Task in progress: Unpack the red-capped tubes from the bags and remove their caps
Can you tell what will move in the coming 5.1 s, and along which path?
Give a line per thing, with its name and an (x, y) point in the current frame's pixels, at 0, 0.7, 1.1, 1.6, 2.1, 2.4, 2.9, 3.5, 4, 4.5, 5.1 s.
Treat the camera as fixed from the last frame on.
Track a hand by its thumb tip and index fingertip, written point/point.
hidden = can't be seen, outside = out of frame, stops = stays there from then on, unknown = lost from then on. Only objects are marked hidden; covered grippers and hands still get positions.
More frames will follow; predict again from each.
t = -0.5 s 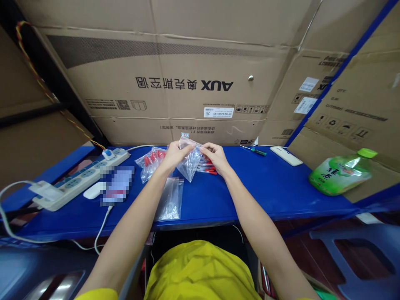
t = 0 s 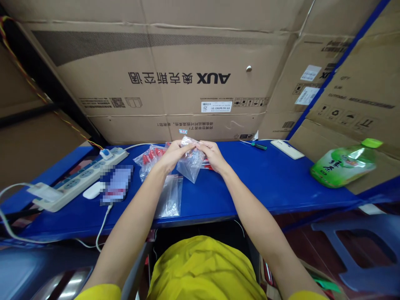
clear zip bag: (190, 162) (166, 174) (169, 198) stops
clear zip bag: hidden (183, 150) (183, 150) (184, 150) (191, 147) (192, 149) (194, 153) (194, 152) (196, 151) (195, 152) (193, 141)
bunch of red-capped tubes: hidden (183, 149) (183, 149) (185, 147) (194, 145) (194, 149) (194, 154) (195, 153) (196, 150) (194, 151) (197, 143)
left hand: (196, 142)/(194, 149) (162, 151)/(160, 157) (152, 158)/(146, 153) (172, 142)/(167, 140) (191, 141)/(191, 136) (192, 144)/(190, 134) (196, 144)/(190, 154) (195, 145)/(195, 152) (194, 142)/(191, 150) (194, 142)/(193, 147) (194, 138)/(198, 148)
right hand: (195, 144)/(199, 153) (184, 149)/(188, 164) (188, 150)/(189, 160) (200, 142)/(200, 152) (201, 138)/(199, 140) (196, 143)/(197, 147) (196, 150)/(194, 151) (197, 149)/(199, 152) (204, 145)/(204, 144) (195, 150)/(195, 146) (203, 141)/(207, 137)

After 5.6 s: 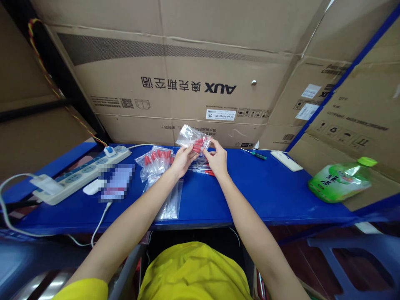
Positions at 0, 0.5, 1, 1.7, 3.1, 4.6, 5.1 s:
clear zip bag: (193, 140) (192, 142) (193, 146) (192, 144) (193, 145) (179, 146) (176, 147)
bunch of red-capped tubes: (197, 144) (197, 145) (197, 150) (194, 153) (196, 157) (204, 155) (207, 154)
left hand: (195, 143)/(193, 147) (196, 145)/(193, 147) (193, 143)/(194, 146) (190, 141)/(192, 138) (188, 139)/(191, 135) (165, 141)/(169, 138) (162, 142)/(164, 139)
right hand: (202, 148)/(206, 139) (200, 150)/(204, 143) (201, 153)/(203, 152) (195, 158)/(197, 160) (193, 161)/(189, 158) (214, 156)/(210, 152) (217, 153)/(213, 151)

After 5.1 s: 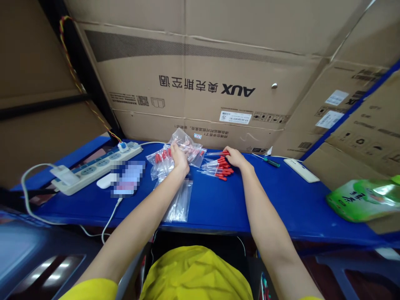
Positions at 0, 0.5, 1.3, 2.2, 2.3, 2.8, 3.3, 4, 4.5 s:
clear zip bag: (187, 147) (189, 146) (197, 141) (205, 152) (206, 154) (205, 157) (203, 157) (199, 161) (199, 157)
bunch of red-capped tubes: (216, 156) (214, 158) (211, 162) hidden hidden hidden hidden hidden hidden
left hand: (173, 141)/(175, 137) (183, 140)/(182, 140) (198, 141)/(195, 139) (196, 142)/(193, 137) (202, 144)/(199, 137) (207, 144)/(206, 146) (206, 143)/(206, 146) (209, 147)/(207, 149) (199, 138)/(197, 142)

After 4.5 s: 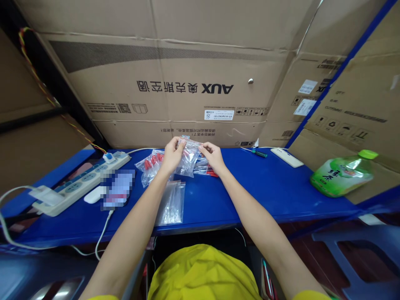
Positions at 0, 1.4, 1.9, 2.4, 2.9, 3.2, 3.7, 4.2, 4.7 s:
clear zip bag: (188, 158) (193, 165) (192, 167) (186, 166) (176, 163) (165, 162) (173, 165) (168, 202) (168, 202)
clear zip bag: (152, 166) (152, 166) (152, 166) hidden hidden hidden hidden (159, 163) (170, 145)
bunch of red-capped tubes: (153, 162) (153, 162) (153, 162) hidden hidden hidden hidden (160, 161) (167, 142)
left hand: (186, 140)/(185, 144) (196, 149)/(194, 153) (194, 147)/(192, 153) (182, 147)/(177, 154) (173, 143)/(170, 150) (163, 141)/(161, 147) (169, 146)/(169, 151) (153, 157)/(151, 157) (163, 134)/(162, 136)
right hand: (198, 147)/(201, 151) (196, 151)/(198, 158) (195, 151)/(198, 159) (194, 148)/(197, 163) (190, 152)/(192, 161) (190, 151)/(191, 160) (181, 157)/(185, 160) (170, 179)/(175, 172) (179, 162)/(184, 148)

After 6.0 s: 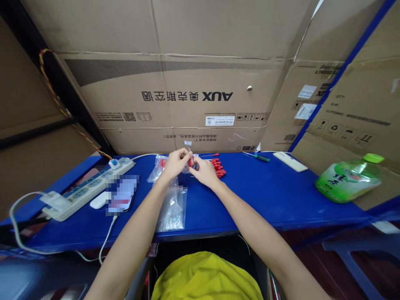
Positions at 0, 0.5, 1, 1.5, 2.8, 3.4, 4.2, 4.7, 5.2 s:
clear zip bag: (192, 161) (192, 163) (193, 163) (193, 163) (196, 152) (188, 143) (190, 146) (192, 146) (189, 147)
bunch of red-capped tubes: (191, 162) (191, 164) (192, 164) (192, 165) (197, 155) (193, 151) (194, 153) (197, 154) (198, 153)
left hand: (193, 153)/(188, 161) (195, 156)/(191, 162) (195, 155)/(191, 162) (194, 156)/(193, 161) (193, 152)/(193, 158) (192, 148)/(192, 146) (193, 152)/(193, 150) (194, 152)/(194, 150) (193, 152)/(190, 149)
right hand: (188, 167)/(191, 168) (193, 157)/(196, 167) (195, 157)/(197, 162) (194, 159)/(196, 165) (202, 153)/(199, 147) (198, 154)/(196, 150) (195, 160)/(197, 156) (196, 160)/(197, 157) (197, 157)/(200, 153)

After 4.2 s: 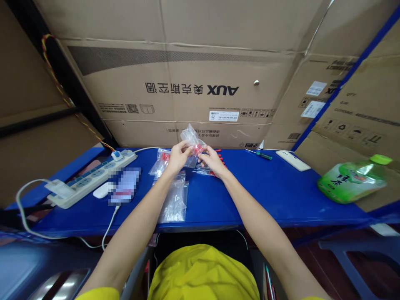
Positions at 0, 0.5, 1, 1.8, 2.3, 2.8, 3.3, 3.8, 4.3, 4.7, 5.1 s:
clear zip bag: (193, 141) (195, 141) (191, 141) (175, 140) (178, 141) (180, 143) (182, 143) (181, 142) (183, 143) (188, 142) (196, 146)
bunch of red-capped tubes: (196, 148) (199, 149) (200, 148) (208, 150) (210, 152) (210, 157) (211, 157) (209, 160) (207, 158) (207, 161) (207, 161)
left hand: (196, 147)/(196, 144) (196, 146)/(196, 145) (196, 147)/(193, 144) (181, 143)/(177, 143) (183, 145)/(179, 144) (185, 147)/(182, 146) (186, 146)/(182, 146) (186, 146)/(182, 146) (187, 146)/(183, 147) (193, 147)/(187, 145) (188, 140)/(187, 141)
right hand: (197, 155)/(199, 151) (198, 154)/(199, 152) (200, 152)/(202, 148) (211, 151)/(211, 149) (215, 152)/(211, 149) (218, 151)/(216, 152) (221, 154)/(213, 150) (213, 170)/(208, 165) (206, 161)/(209, 157) (206, 150)/(207, 146) (207, 146)/(209, 151)

